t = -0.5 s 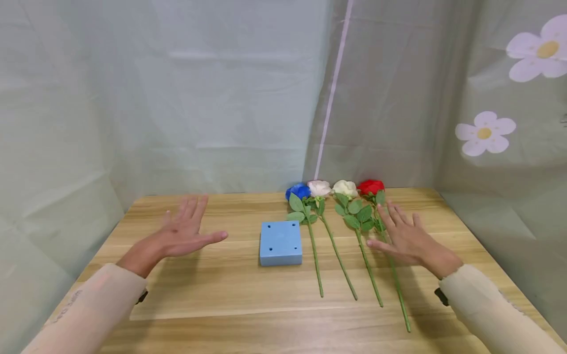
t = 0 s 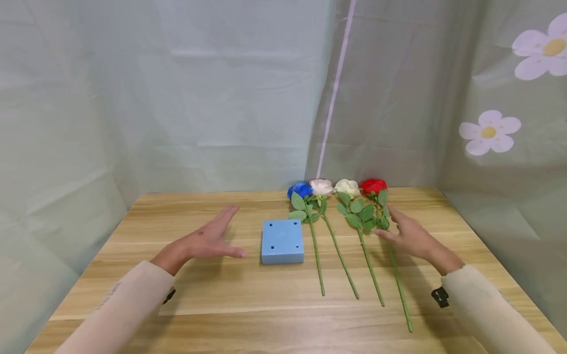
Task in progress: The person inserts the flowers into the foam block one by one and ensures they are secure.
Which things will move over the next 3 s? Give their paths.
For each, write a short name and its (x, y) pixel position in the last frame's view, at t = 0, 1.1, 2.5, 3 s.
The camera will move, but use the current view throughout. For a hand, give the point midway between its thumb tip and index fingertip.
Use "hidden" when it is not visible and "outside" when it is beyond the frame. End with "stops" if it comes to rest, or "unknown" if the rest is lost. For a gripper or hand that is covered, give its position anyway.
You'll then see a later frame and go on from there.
red rose: (391, 248) (386, 239) (373, 200) (358, 174)
left hand: (233, 228) (257, 237) unknown
right hand: (373, 217) (381, 243) (362, 208) (348, 188)

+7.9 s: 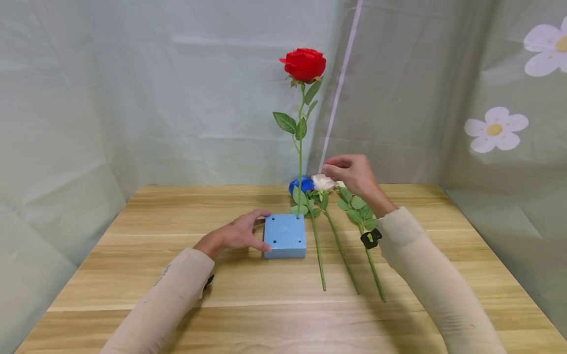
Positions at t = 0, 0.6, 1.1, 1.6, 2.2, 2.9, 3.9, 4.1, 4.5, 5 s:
cream white rose: (363, 233) (363, 233) (363, 233) (363, 233) (363, 233) (363, 237) (363, 236) (362, 232) (360, 219) (360, 208)
right hand: (315, 167) (335, 180) (348, 199) (355, 211) (358, 220) (353, 236) (355, 240) (356, 236) (353, 224) (351, 212)

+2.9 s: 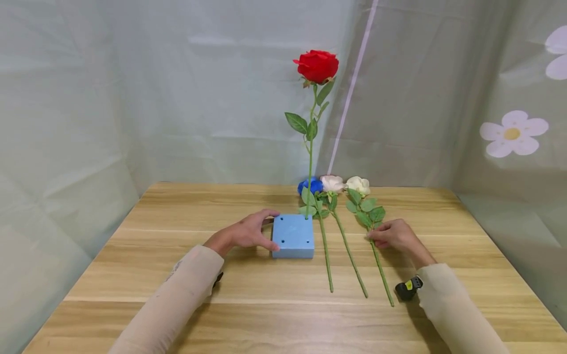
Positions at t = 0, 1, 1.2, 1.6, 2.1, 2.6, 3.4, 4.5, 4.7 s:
cream white rose: (372, 239) (371, 238) (371, 234) (370, 220) (370, 210) (368, 198) (355, 172) (356, 152) (355, 150)
right hand: (361, 238) (363, 241) (364, 238) (362, 225) (360, 213) (357, 203) (345, 178) (344, 161) (343, 159)

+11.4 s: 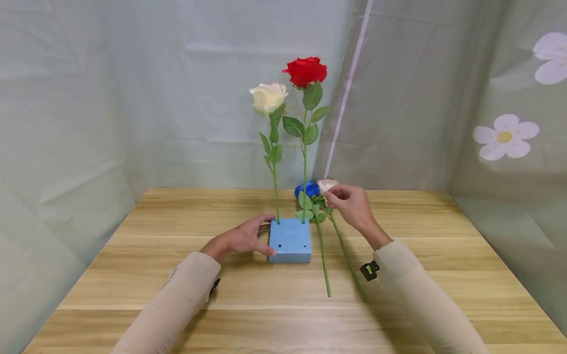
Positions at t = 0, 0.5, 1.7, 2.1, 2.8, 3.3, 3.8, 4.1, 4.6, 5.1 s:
pale pink rose: (339, 236) (339, 236) (339, 236) (339, 236) (339, 236) (338, 236) (343, 229) (345, 219) (347, 205) (346, 194)
right hand: (317, 195) (321, 205) (325, 216) (330, 221) (329, 232) (330, 234) (336, 227) (338, 218) (341, 208) (341, 196)

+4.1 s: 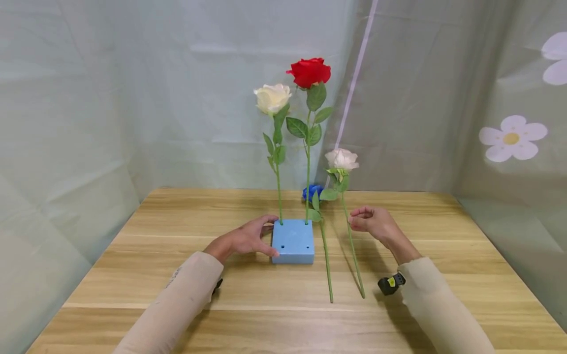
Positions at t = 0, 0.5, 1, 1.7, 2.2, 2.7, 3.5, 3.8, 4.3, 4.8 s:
pale pink rose: (348, 220) (350, 207) (350, 195) (340, 181) (324, 180) (318, 182) (314, 188) (315, 190) stops
right hand: (341, 219) (345, 209) (344, 197) (333, 184) (317, 184) (311, 185) (307, 194) (307, 196) (308, 199) (310, 203)

